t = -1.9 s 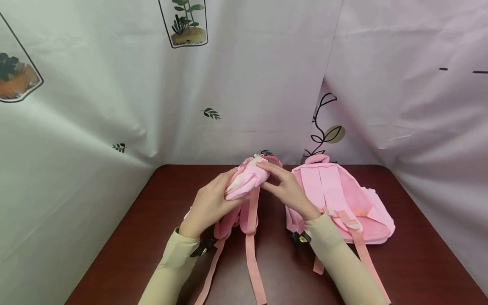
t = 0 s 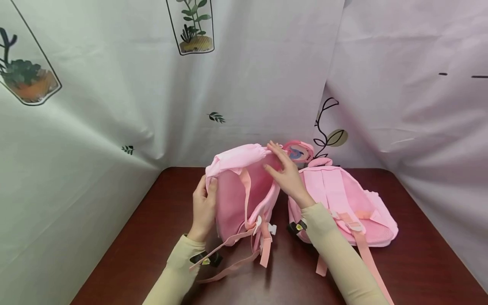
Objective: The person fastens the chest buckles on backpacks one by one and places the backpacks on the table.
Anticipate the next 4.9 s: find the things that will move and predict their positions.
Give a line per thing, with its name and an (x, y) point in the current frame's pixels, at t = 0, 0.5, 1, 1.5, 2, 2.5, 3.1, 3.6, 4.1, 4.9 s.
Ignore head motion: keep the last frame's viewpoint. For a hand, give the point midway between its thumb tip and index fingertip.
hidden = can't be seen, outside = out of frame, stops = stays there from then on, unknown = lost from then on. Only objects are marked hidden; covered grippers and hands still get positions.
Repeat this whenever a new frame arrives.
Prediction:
pink backpack with round charm: (242, 191) (240, 191) (238, 190) (236, 190) (235, 193) (237, 205) (241, 212) (242, 212) (243, 212) (241, 208)
left hand: (212, 175) (205, 177) (199, 175) (195, 176) (196, 183) (199, 204) (196, 244) (193, 226) (222, 221) (219, 220)
right hand: (263, 155) (270, 161) (264, 184) (260, 190) (258, 197) (260, 201) (257, 205) (259, 209) (263, 215) (261, 214)

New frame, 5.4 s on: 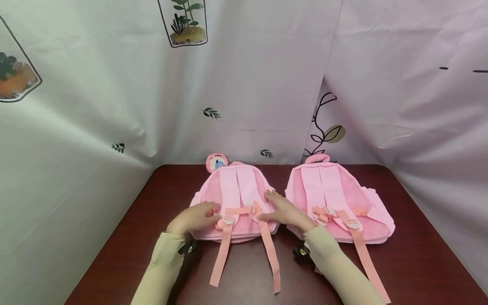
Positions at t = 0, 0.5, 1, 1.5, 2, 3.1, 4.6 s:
left hand: (215, 216) (241, 204) (251, 210) (247, 216) (244, 208) (227, 190) (227, 190)
right hand: (259, 207) (259, 207) (258, 208) (258, 208) (259, 208) (250, 204) (242, 189)

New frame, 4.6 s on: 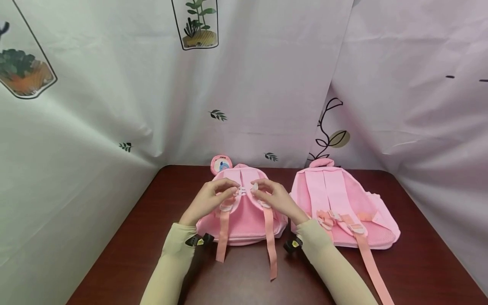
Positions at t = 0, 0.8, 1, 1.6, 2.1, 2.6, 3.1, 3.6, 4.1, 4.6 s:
left hand: (234, 191) (234, 192) (234, 191) (238, 194) (240, 196) (240, 197) (239, 197) (241, 197) (241, 198) (242, 201)
right hand: (248, 190) (248, 191) (247, 192) (245, 197) (244, 200) stops

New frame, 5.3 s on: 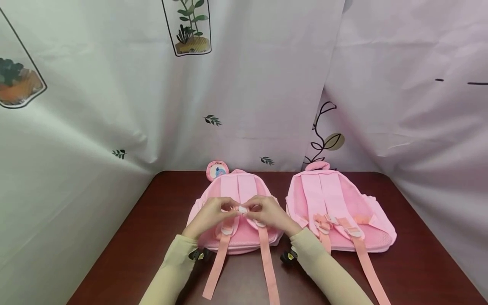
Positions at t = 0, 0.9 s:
left hand: (237, 213) (233, 224)

